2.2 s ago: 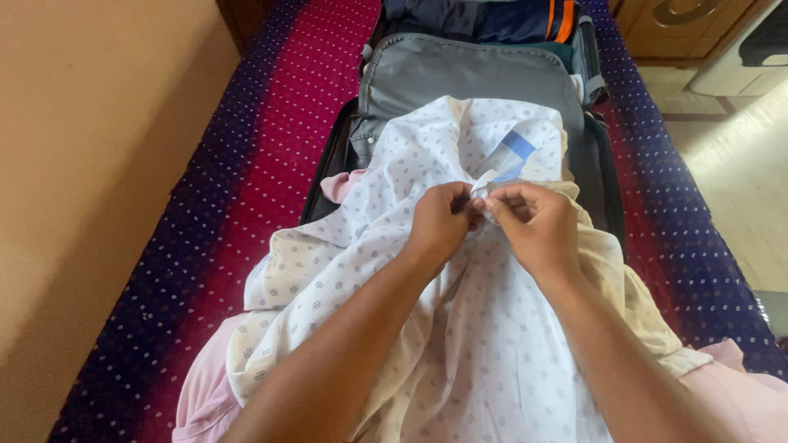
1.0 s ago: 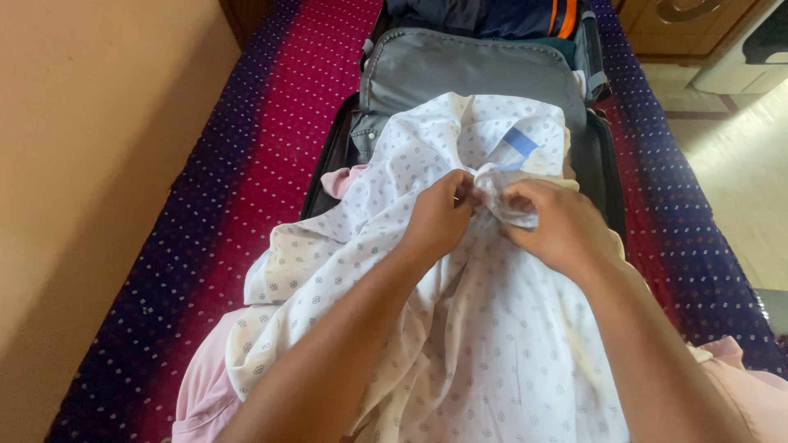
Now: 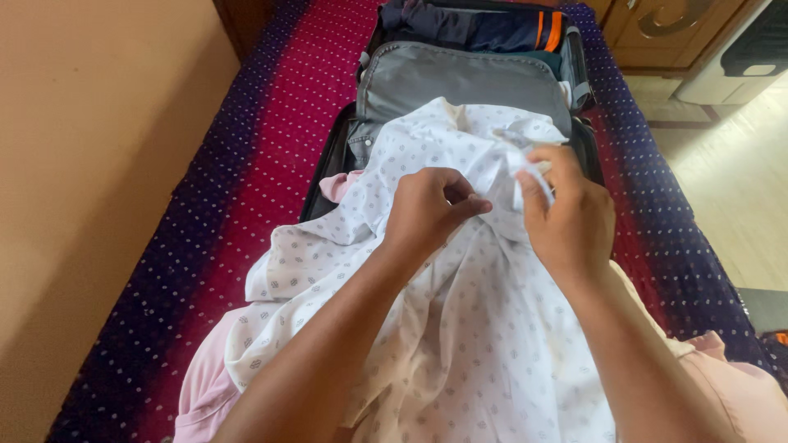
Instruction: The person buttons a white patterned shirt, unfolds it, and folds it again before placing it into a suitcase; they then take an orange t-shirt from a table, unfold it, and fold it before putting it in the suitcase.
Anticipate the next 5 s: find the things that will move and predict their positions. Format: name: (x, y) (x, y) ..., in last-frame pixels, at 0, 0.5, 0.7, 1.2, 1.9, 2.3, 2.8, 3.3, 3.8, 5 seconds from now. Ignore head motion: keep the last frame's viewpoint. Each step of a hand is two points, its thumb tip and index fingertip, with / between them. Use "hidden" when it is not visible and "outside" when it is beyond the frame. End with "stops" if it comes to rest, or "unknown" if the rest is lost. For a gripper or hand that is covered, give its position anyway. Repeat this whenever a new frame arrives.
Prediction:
white patterned shirt: (474, 268) (475, 275) (483, 281) (492, 289) (483, 301) (484, 294) (486, 292) (484, 299) stops
left hand: (489, 207)/(470, 203) (481, 203)/(463, 202) (483, 199)/(462, 201) (481, 186)/(459, 189) (504, 251)/(483, 247) (489, 259)/(473, 256) (473, 238)/(464, 234) (486, 257)/(485, 248) (489, 256)/(481, 252) (483, 252)/(478, 248)
right hand: (523, 175)/(535, 162) (541, 239)/(552, 210) (648, 126)/(643, 117) (635, 143)/(671, 132) (511, 237)/(514, 249) (502, 255)/(523, 245) (514, 244)/(522, 239) (497, 249)/(499, 241) (501, 247)/(493, 240) (503, 255)/(499, 237)

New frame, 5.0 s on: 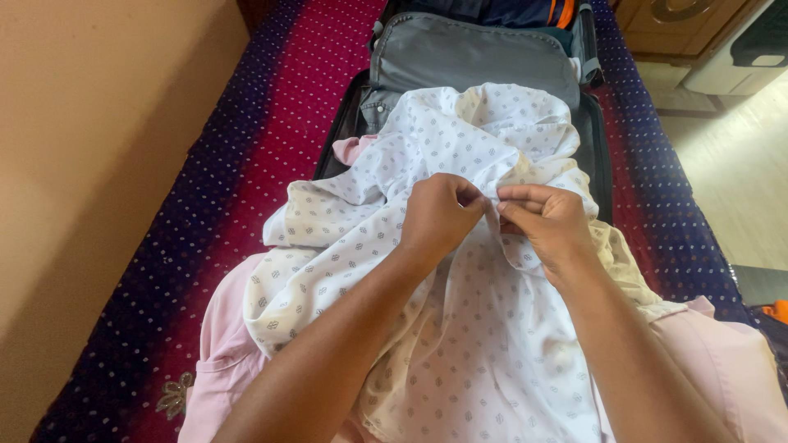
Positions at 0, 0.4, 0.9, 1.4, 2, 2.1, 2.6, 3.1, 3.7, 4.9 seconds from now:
white patterned shirt: (478, 250) (477, 249) (479, 249) (479, 249) (476, 253) (475, 254) (477, 248) (461, 255) (466, 245) (486, 258)
left hand: (482, 202)/(478, 199) (481, 202)/(478, 200) (483, 201)/(480, 211) (486, 203)/(477, 203) (480, 216)/(475, 206) (474, 214)/(472, 205) (469, 229)/(448, 209) (439, 224)/(437, 217) (424, 231)/(428, 231) (483, 228)/(483, 227)
right hand: (501, 207)/(498, 191) (503, 208)/(499, 192) (497, 208)/(496, 192) (490, 206)/(492, 194) (496, 205)/(493, 184) (488, 239)/(492, 192) (501, 212)/(494, 202) (480, 246)/(462, 198) (495, 238)/(493, 220) (502, 243)/(501, 205)

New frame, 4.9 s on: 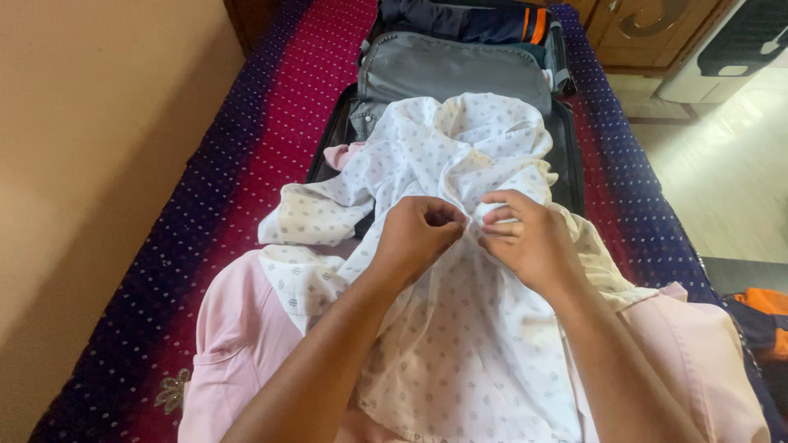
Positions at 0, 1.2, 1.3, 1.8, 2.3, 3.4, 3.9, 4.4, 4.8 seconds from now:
white patterned shirt: (468, 252) (464, 257) (464, 258) (463, 259) (464, 259) (464, 263) (459, 263) (462, 267) (464, 268)
left hand: (464, 223)/(465, 223) (456, 229)/(450, 221) (455, 232)/(446, 223) (456, 237)/(446, 223) (461, 237)/(448, 226) (456, 234)/(453, 228) (464, 229)/(461, 237) (458, 226)/(459, 230) (457, 234)/(459, 226)
right hand: (483, 238)/(481, 202) (470, 234)/(473, 215) (470, 230)/(474, 206) (469, 237)/(470, 216) (476, 232)/(477, 212) (478, 236)/(478, 211) (466, 238)/(470, 214) (466, 238)/(465, 224) (464, 243)/(464, 219)

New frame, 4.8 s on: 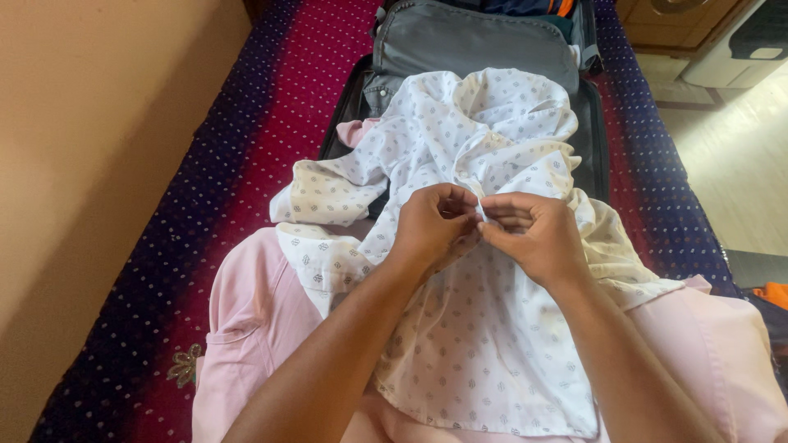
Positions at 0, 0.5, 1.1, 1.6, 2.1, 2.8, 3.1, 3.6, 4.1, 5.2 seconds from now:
left hand: (475, 216)/(477, 208) (478, 216)/(467, 207) (474, 214)/(464, 206) (476, 214)/(467, 208) (471, 210)/(475, 212) (474, 207)/(450, 192) (475, 208)/(447, 204) (474, 203)/(447, 190) (481, 198)/(475, 210) (483, 203)/(485, 216)
right hand: (482, 226)/(483, 201) (495, 212)/(501, 195) (488, 214)/(493, 188) (492, 213)/(498, 190) (484, 221)/(497, 190) (485, 215)/(487, 213) (487, 212)/(488, 216) (490, 214)/(491, 211) (492, 204)/(492, 206) (490, 208)/(491, 202)

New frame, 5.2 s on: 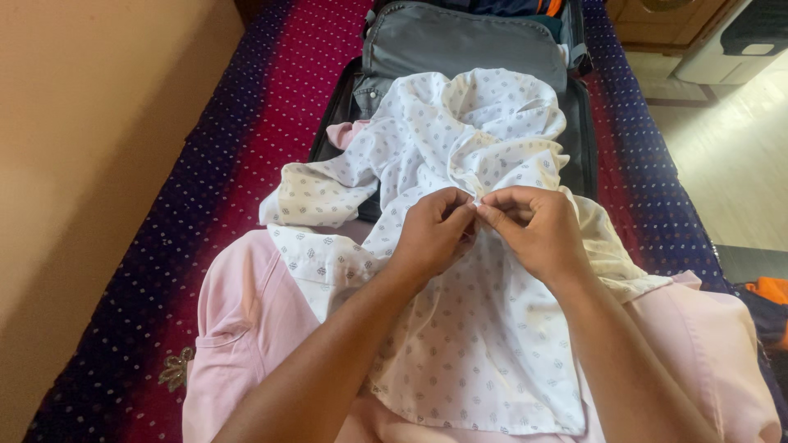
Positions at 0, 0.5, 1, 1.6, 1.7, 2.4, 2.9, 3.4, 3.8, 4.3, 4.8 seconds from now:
left hand: (475, 204)/(477, 217) (465, 195)/(469, 208) (464, 193)/(469, 209) (470, 203)/(464, 203) (471, 201)/(467, 202) (470, 206)/(476, 220) (472, 201)/(478, 226) (493, 215)/(479, 227) (486, 212)/(475, 222) (484, 200)/(480, 213) (478, 257)/(466, 235)
right hand: (482, 209)/(483, 203) (481, 204)/(483, 196) (477, 208)/(480, 198) (477, 214)/(479, 211) (478, 212)/(480, 208) (483, 218)/(483, 207) (485, 207)/(484, 203) (497, 214)/(487, 209) (494, 204)/(494, 208) (496, 212)/(489, 209) (507, 225)/(515, 204)

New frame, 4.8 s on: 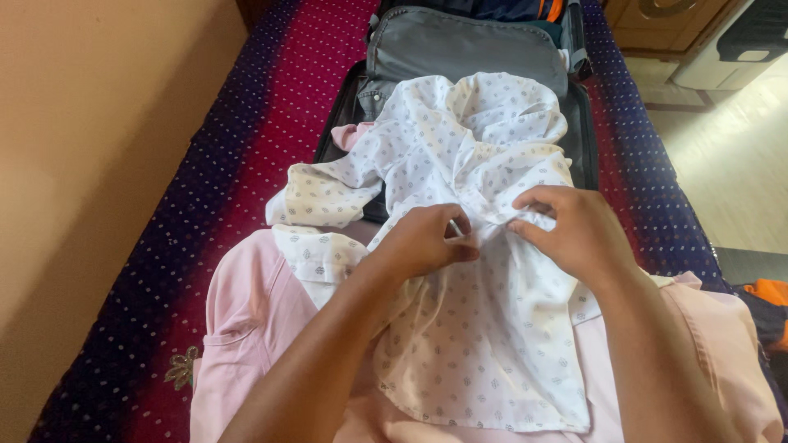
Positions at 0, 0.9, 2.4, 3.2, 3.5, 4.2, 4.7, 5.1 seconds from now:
white patterned shirt: (490, 244) (486, 231) (476, 234) (478, 226) (476, 224) (471, 224) stops
left hand: (479, 256)/(467, 234) (472, 213)/(457, 229) (452, 235)/(448, 227) (475, 251)/(470, 244) (477, 252)/(473, 245) (477, 258)/(473, 249) (481, 259)/(476, 254) (469, 257)/(467, 254)
right hand: (508, 225)/(516, 204) (540, 265)/(543, 264) (545, 234)/(572, 254) (500, 260)/(500, 232) (491, 251)/(505, 229) (493, 254)/(505, 229) (494, 260)/(499, 236) (481, 268)/(487, 245)

